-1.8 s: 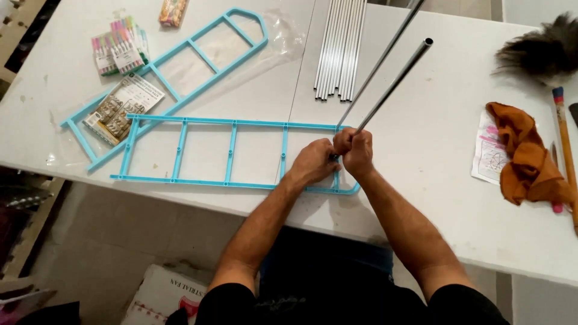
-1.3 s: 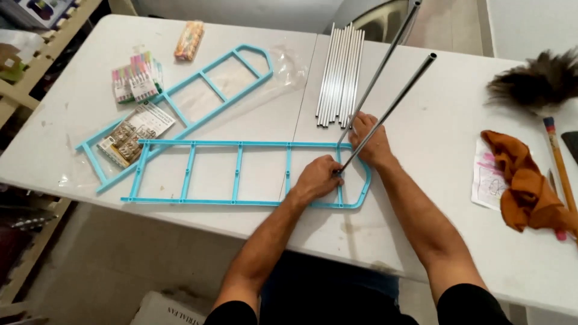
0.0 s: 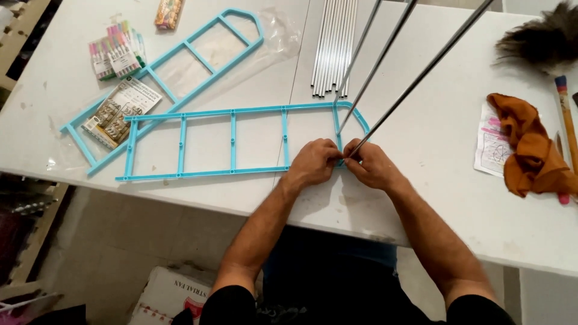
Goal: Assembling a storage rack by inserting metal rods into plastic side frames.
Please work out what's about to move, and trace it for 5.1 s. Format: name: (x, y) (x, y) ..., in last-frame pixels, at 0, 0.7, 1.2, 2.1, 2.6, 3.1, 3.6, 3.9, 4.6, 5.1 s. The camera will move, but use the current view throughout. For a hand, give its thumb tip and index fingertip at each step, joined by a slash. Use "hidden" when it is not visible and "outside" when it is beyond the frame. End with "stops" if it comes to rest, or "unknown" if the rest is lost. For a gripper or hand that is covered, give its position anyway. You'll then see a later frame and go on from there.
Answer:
light blue plastic side frame: (240, 142) (249, 140) (249, 140) (247, 143) (246, 143) (276, 135) (297, 134) (301, 137) stops
silver metal rod: (359, 50) (359, 50) (359, 50) (359, 50) (359, 50) (413, 40) (456, 34) stops
silver metal rod: (377, 65) (377, 65) (377, 65) (377, 65) (377, 65) (457, 53) (485, 62) (472, 77) stops
silver metal rod: (419, 79) (417, 116) (419, 102) (400, 120) (426, 134) (473, 122) (492, 133) (477, 143) stops
silver metal rod: hidden hidden hidden hidden hidden hidden hidden (356, 35) (350, 40) (382, 41)
left hand: (335, 159)/(342, 158) (341, 161)/(348, 160) (343, 163)/(352, 159) (349, 170)/(348, 164) (349, 169)/(349, 164) (348, 167)/(351, 162) (365, 163)/(368, 162) (345, 152)/(348, 146) stops
right hand: (346, 158)/(344, 153) (353, 163)/(353, 157) (352, 164)/(355, 161) (349, 140)/(361, 162) (355, 142)/(362, 165) (408, 127)/(401, 158) (360, 150)/(365, 149) (355, 88)/(351, 80) (357, 86)/(361, 76) (352, 87)/(350, 84)

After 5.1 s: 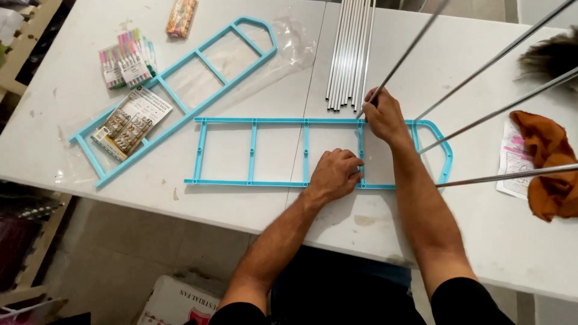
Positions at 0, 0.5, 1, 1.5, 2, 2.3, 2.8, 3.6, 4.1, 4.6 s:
silver metal rod: (402, 59) (401, 61) (400, 62) (376, 65) (398, 63) (415, 51) (406, 47) (400, 56) stops
left hand: (359, 174)/(363, 165) (359, 174)/(363, 165) (369, 113)/(373, 94) (373, 95)/(371, 97) (376, 95)/(380, 97) (379, 96)/(382, 99) (380, 94)/(385, 95) (380, 96)/(383, 96) (382, 77)/(394, 86) (383, 87)/(388, 93)
right hand: (368, 104)/(365, 101) (366, 112)/(367, 108) (364, 119)/(361, 115) (365, 121)/(361, 117) (362, 115)/(359, 120) (363, 112)/(361, 119) (362, 116)/(364, 120) (360, 115)/(364, 123) (358, 110)/(357, 120) (358, 110)/(362, 120)

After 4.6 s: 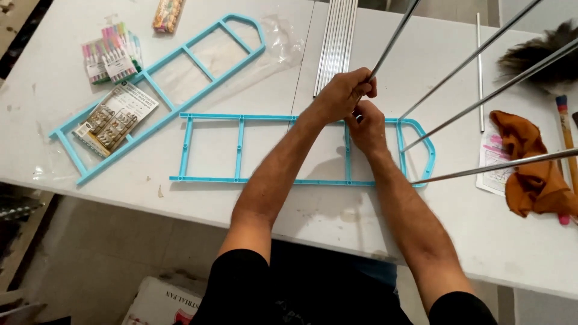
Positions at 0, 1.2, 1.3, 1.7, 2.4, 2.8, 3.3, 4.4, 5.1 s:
silver metal rod: (384, 56) (400, 48) (393, 56) (395, 52) (387, 40) stops
silver metal rod: (480, 72) (480, 72) (480, 72) (480, 72) (480, 72) (481, 59) (571, 63) (438, 81) (388, 87)
left hand: (369, 86)/(374, 92) (335, 119)/(336, 122) (335, 117)/(337, 121) (335, 119)/(336, 120) (345, 148)/(350, 135) (363, 187)/(365, 182) (358, 185)/(363, 184) (331, 153)/(337, 147) (358, 139)/(357, 135)
right hand: (345, 110)/(349, 119) (360, 82)/(351, 112) (358, 82)/(353, 111) (348, 89)/(358, 111) (485, 171)/(481, 168) (469, 116)/(470, 115) (526, 145)/(533, 123) (350, 147)/(350, 143) (353, 146)/(351, 141)

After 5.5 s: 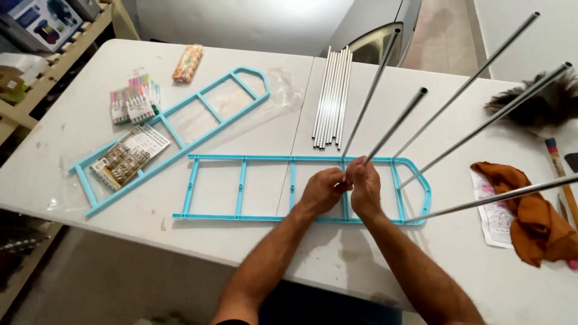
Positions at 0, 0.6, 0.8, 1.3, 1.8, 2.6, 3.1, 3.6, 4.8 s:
silver metal rod: (387, 137) (394, 144) (384, 129) (394, 123) (388, 133) (385, 124) (379, 134) stops
silver metal rod: hidden hidden hidden hidden hidden hidden (344, 95) (336, 111) (417, 149)
left hand: (349, 185)/(346, 186) (343, 185)/(339, 188) (343, 185)/(340, 189) (343, 186)/(342, 190) (351, 192)/(349, 190) (346, 186)/(345, 186) (341, 148)/(331, 150) (317, 148)/(316, 158) (336, 224)/(344, 216)
right hand: (362, 164)/(350, 176) (342, 162)/(355, 184) (341, 163)/(356, 181) (348, 162)/(356, 179) (338, 150)/(363, 169) (339, 171)/(359, 162) (340, 226)/(346, 221) (342, 228)/(348, 223) (369, 198)/(363, 195)

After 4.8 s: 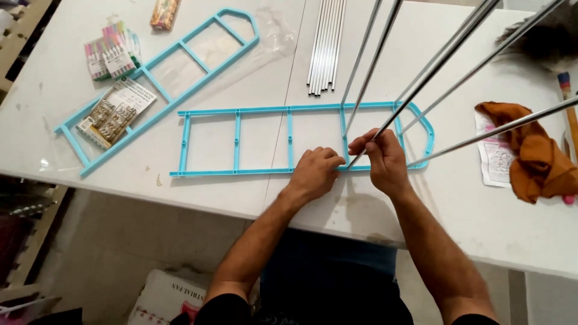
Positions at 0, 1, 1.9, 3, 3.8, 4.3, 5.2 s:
light blue plastic side frame: (298, 140) (299, 140) (300, 144) (305, 136) (314, 130) (329, 126) (344, 121)
silver metal rod: (442, 51) (442, 51) (442, 51) (442, 51) outside outside outside
silver metal rod: (482, 65) (482, 65) (482, 65) (482, 65) (522, 29) (545, 16) (463, 38)
silver metal rod: (494, 132) (494, 132) (494, 132) (494, 132) (531, 100) (547, 86) (516, 102)
silver metal rod: (360, 51) (360, 51) (360, 51) (360, 51) (394, 4) outside outside
silver metal rod: (372, 67) (372, 67) (372, 67) (372, 67) (399, 44) (422, 36) (453, 17)
silver metal rod: (423, 81) (394, 120) (401, 127) (416, 107) (424, 87) (455, 74) (482, 81)
silver metal rod: hidden hidden hidden hidden (341, 24) (349, 30) (322, 24)
left hand: (336, 171)/(345, 163) (349, 165)/(345, 165) (358, 166)/(348, 169) (361, 166)/(353, 163) (335, 86)/(330, 92) (347, 75)/(334, 84) (320, 114)/(320, 116)
right hand: (370, 140)/(364, 138) (348, 149)/(357, 169) (353, 153)/(358, 165) (363, 144)/(362, 159) (362, 144)/(367, 154) (382, 132)/(389, 149) (336, 77)/(332, 63)

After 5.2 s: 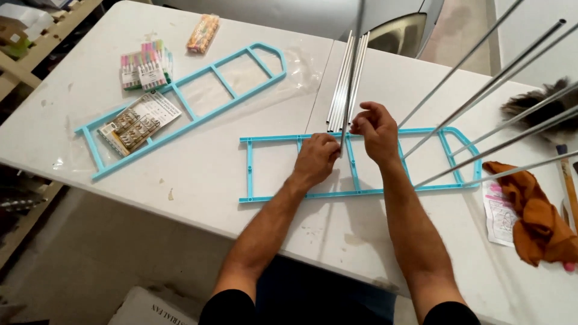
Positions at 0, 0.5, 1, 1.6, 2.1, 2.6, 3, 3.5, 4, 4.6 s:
silver metal rod: (352, 74) (280, 114) (313, 76) (384, 83) (383, 71) (382, 73) (394, 73) (385, 100) (288, 120) (297, 127)
left hand: (339, 153)/(338, 154) (335, 154)/(332, 162) (338, 149)/(344, 161) (335, 152)/(337, 157) (335, 152)/(336, 160) (334, 152)/(335, 161) (336, 153)/(337, 159) (332, 138)/(333, 133) (294, 120)/(305, 124) (316, 131)/(321, 130)
right hand: (360, 122)/(358, 109) (326, 145)/(315, 145) (325, 143)/(321, 150) (332, 140)/(328, 142) (332, 140)/(329, 143) (332, 139)/(328, 143) (337, 137)/(330, 139) (359, 138)/(359, 127) (350, 146)/(352, 157) (358, 158)/(359, 156)

